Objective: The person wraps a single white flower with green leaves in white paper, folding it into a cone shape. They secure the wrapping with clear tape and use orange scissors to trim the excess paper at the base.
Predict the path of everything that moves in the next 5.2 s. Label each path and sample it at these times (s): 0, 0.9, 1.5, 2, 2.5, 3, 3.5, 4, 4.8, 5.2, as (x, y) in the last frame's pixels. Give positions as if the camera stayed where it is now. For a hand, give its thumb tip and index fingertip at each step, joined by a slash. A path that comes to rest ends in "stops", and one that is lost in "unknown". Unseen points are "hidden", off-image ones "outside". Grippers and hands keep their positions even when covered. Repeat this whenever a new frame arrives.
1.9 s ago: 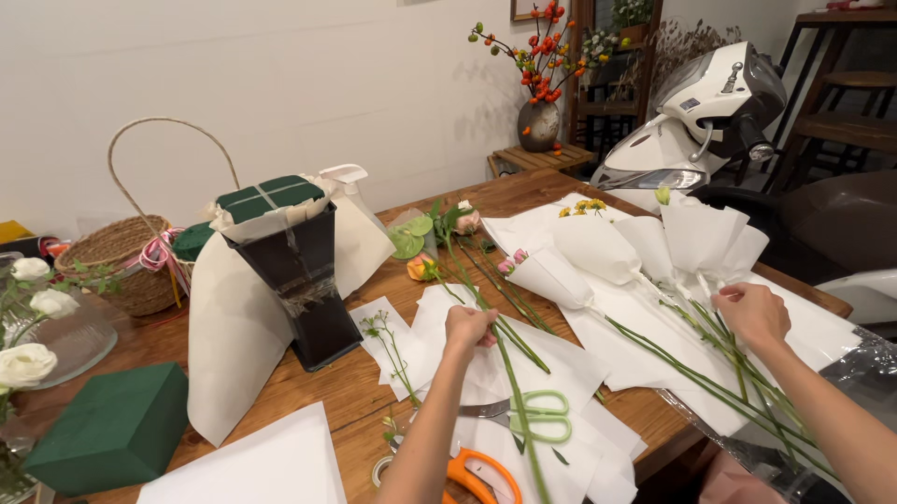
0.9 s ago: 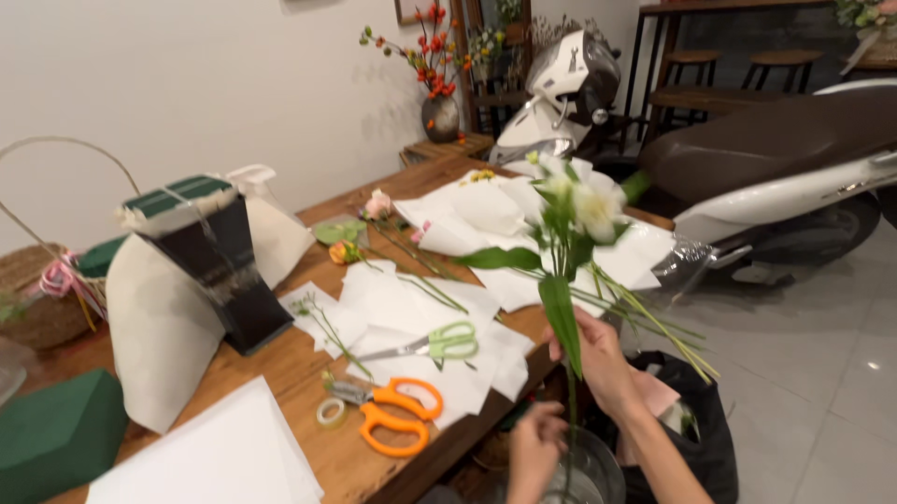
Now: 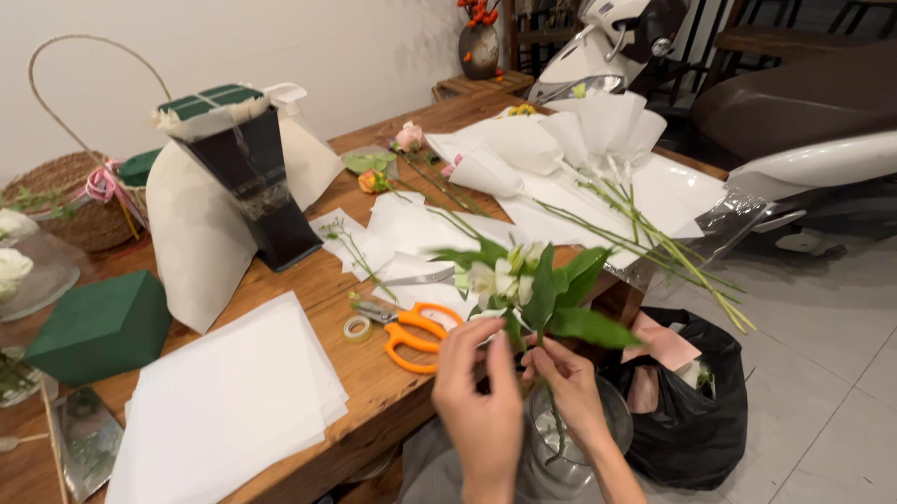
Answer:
white flower with long leafy stem: (537, 311) (548, 311) (567, 308) (536, 315) (536, 312) (522, 302) (519, 297) (562, 293) (569, 291) (568, 298)
small green leaf: hidden hidden hidden hidden hidden hidden hidden (329, 259) (308, 303) (308, 303)
left hand: (497, 337)/(504, 326) (529, 337)/(525, 334) (442, 354)/(445, 352) (508, 336)/(507, 325) (495, 338)/(501, 321) (477, 314)/(479, 317) (480, 315)/(475, 310) (329, 268)/(322, 245) (546, 305)/(580, 292) (557, 337)/(564, 326)
right hand: (535, 351)/(524, 343) (544, 354)/(534, 342) (559, 350)/(547, 348) (542, 371)/(533, 362) (543, 362)/(541, 346) (547, 357)/(548, 339) (544, 358)/(544, 342) (569, 346)/(553, 341) (549, 355)/(539, 351) (547, 365)/(545, 363)

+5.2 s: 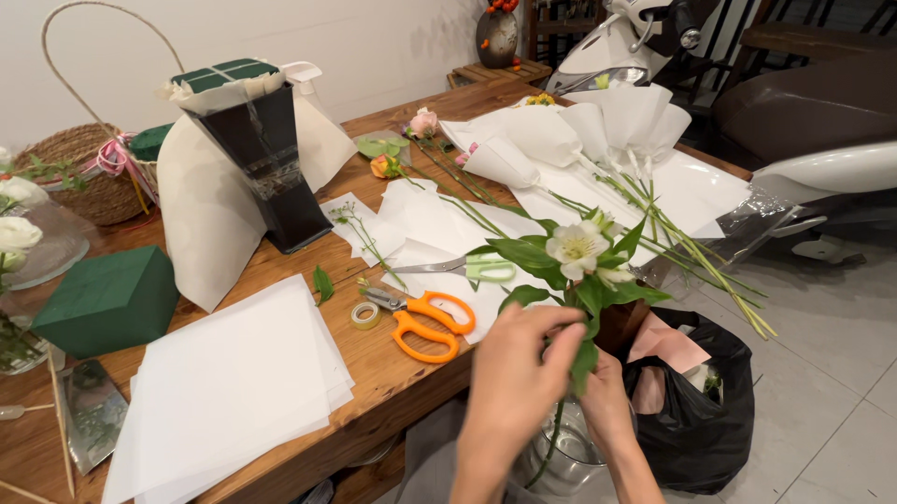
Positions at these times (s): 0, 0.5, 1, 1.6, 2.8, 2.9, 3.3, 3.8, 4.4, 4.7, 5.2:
white flower with long leafy stem: (586, 291) (585, 297) (544, 257) (392, 238) (318, 320) (336, 304) (354, 303) (336, 281) (336, 330) (319, 355) (310, 367)
white wrapping paper sheet: (228, 385) (228, 385) (228, 385) (228, 385) (228, 385) (228, 385) (242, 371) (236, 316) (280, 379) (273, 393) (266, 397)
left hand: (577, 330)/(584, 319) (536, 347)/(555, 343) (518, 380)/(514, 365) (493, 364)/(493, 359) (174, 436)/(132, 454) (170, 434)/(119, 448) (220, 412)/(143, 412) (199, 362)/(201, 369) (198, 430)/(189, 423) (185, 445)/(168, 441) (213, 493)/(173, 502)
right hand: (558, 359)/(557, 356) (573, 339)/(551, 361) (542, 309)/(525, 312) (469, 334)/(459, 338) (410, 381)/(399, 397) (420, 370)/(408, 384) (438, 375)/(425, 388) (440, 349)/(423, 364) (437, 391)/(435, 411) (422, 411)/(422, 433) (412, 416)/(417, 438)

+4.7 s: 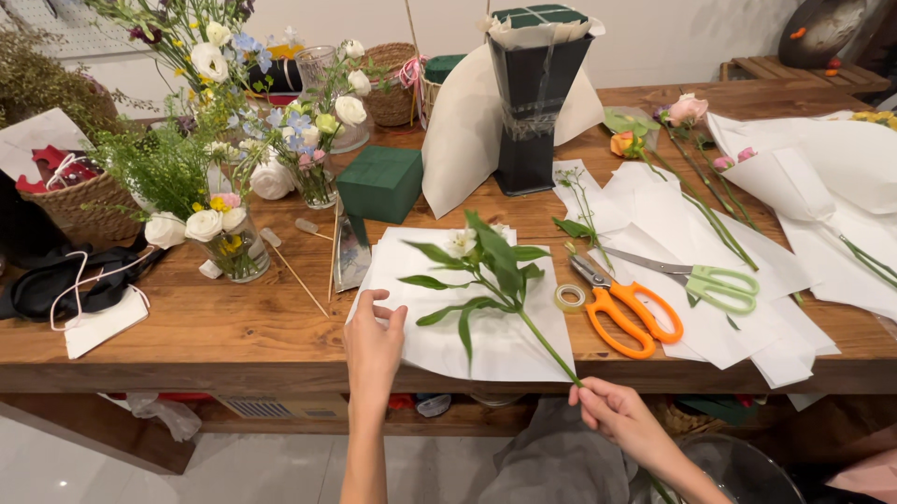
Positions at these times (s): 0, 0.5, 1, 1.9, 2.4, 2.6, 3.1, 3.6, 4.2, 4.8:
white flower with long leafy stem: (509, 294) (496, 300) (496, 297) (485, 309) (487, 312) (484, 315) (489, 290) (513, 279) (483, 282) (470, 289)
white wrapping paper sheet: (474, 305) (470, 306) (474, 305) (466, 316) (465, 321) (464, 321) (475, 309) (491, 297) (482, 306) (471, 309)
left hand: (400, 310)/(389, 301) (410, 355)/(381, 345) (479, 381)/(485, 356) (495, 345)/(493, 358) (455, 384)/(463, 404) (462, 372)/(463, 389) (505, 335)/(509, 344) (515, 333)/(468, 320) (512, 345)/(503, 361) (500, 358)/(496, 368)
right hand: (580, 390)/(571, 409) (567, 389)/(563, 411) (565, 384)/(545, 380) (546, 398)/(523, 399) (549, 401)/(532, 410) (547, 398)/(529, 409) (546, 400)/(529, 409) (546, 400)/(535, 410) (545, 386)/(529, 382) (515, 348)/(529, 353)

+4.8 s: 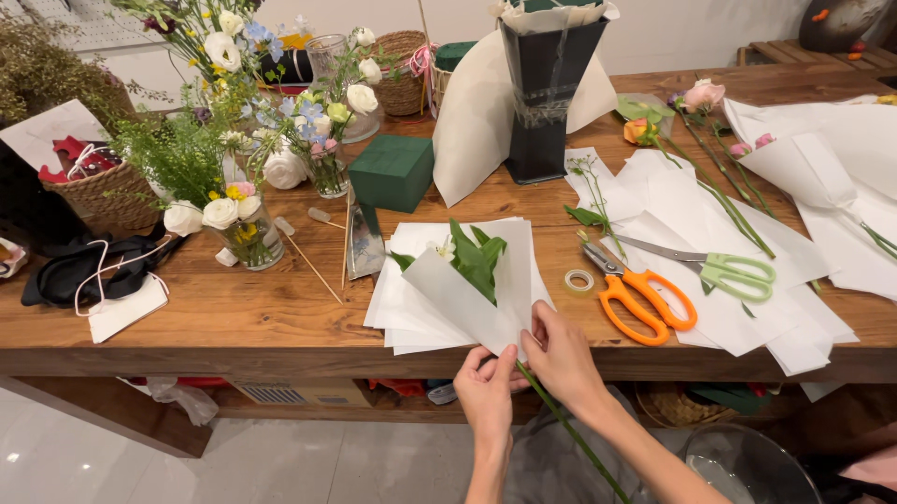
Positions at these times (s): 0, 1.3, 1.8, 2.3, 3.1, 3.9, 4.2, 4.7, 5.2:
white flower with long leafy stem: (482, 277) outside outside outside outside outside outside outside outside
white wrapping paper sheet: (484, 297) outside outside outside outside outside outside outside outside
left hand: (512, 345)/(508, 354) outside outside outside outside outside outside outside outside
right hand: (527, 335)/(541, 340) outside outside/(879, 338) outside/(890, 346) outside/(895, 347) outside outside (877, 307)/(849, 281) (861, 334)/(882, 323)

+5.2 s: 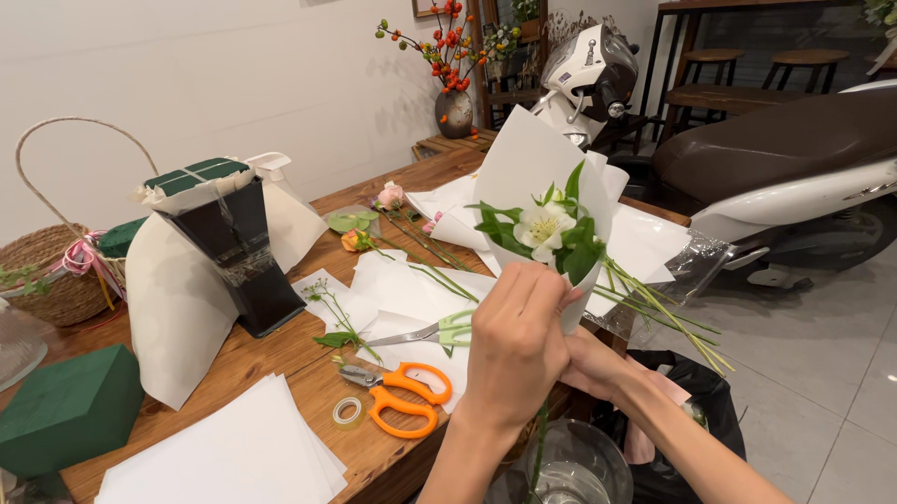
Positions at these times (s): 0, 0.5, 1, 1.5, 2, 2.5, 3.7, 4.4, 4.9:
white flower with long leafy stem: (555, 244) (604, 267) (578, 258) (549, 275) (557, 257) (498, 240) (444, 338) (445, 405) (447, 381)
white wrapping paper sheet: (544, 207) (598, 225) (577, 215) (565, 228) (557, 225) (495, 271) (443, 371) (462, 442) (457, 429)
left hand: (555, 285)/(559, 309) (530, 319)/(524, 293) (553, 390)/(569, 401) (561, 392)/(577, 400) (562, 393)/(573, 405) (510, 333)/(504, 340) (423, 450)/(402, 444) (471, 482)/(470, 489) (451, 453)/(459, 449)
right hand: (528, 351)/(533, 337) (542, 327)/(547, 347) (526, 325)/(567, 344) (538, 361)/(568, 366) (522, 333)/(568, 362) (502, 377)/(493, 363) (517, 445)/(545, 414) (531, 496)/(553, 457) (523, 489)/(546, 448)

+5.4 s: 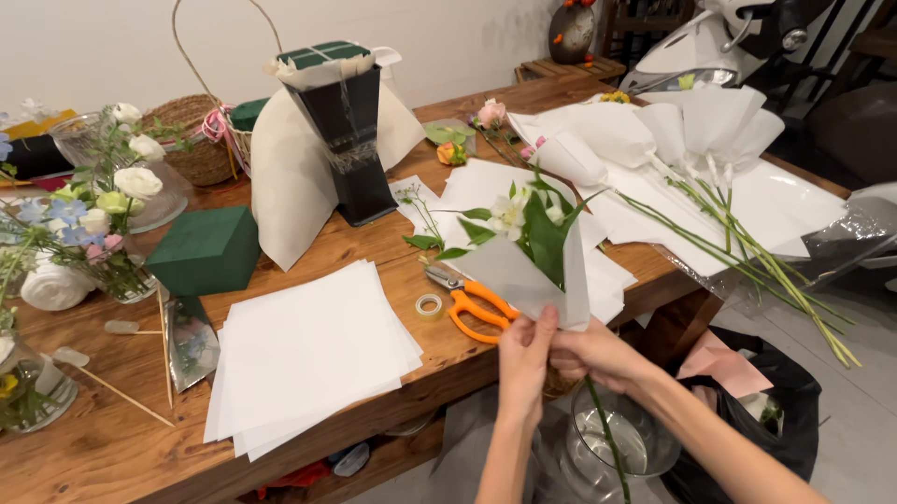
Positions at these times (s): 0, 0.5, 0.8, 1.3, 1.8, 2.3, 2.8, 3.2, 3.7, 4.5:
white flower with long leafy stem: (535, 235) (549, 217) (548, 214) (552, 197) (550, 204) (565, 192) (585, 180) (586, 224) (592, 213) (584, 219)
white wrapping paper sheet: (530, 266) (547, 259) (571, 245) (573, 238) (557, 241) (568, 232) (588, 226) (600, 234) (592, 230) (576, 212)
left hand: (552, 309)/(543, 337) (573, 315)/(570, 297) (565, 296)/(555, 280) (579, 306)/(572, 286) (573, 316)/(575, 309) (594, 322)/(572, 312) (568, 300)/(567, 309) (572, 328)/(561, 330) (564, 307)/(530, 310) (586, 267)/(565, 271)
right hand: (533, 334)/(547, 342) (537, 343)/(550, 342) (585, 308)/(559, 331) (582, 303)/(595, 295) (579, 312)/(594, 305) (576, 298)/(563, 318) (591, 303)/(571, 295) (584, 332)/(556, 325) (581, 315)/(610, 343) (592, 312)/(604, 333)

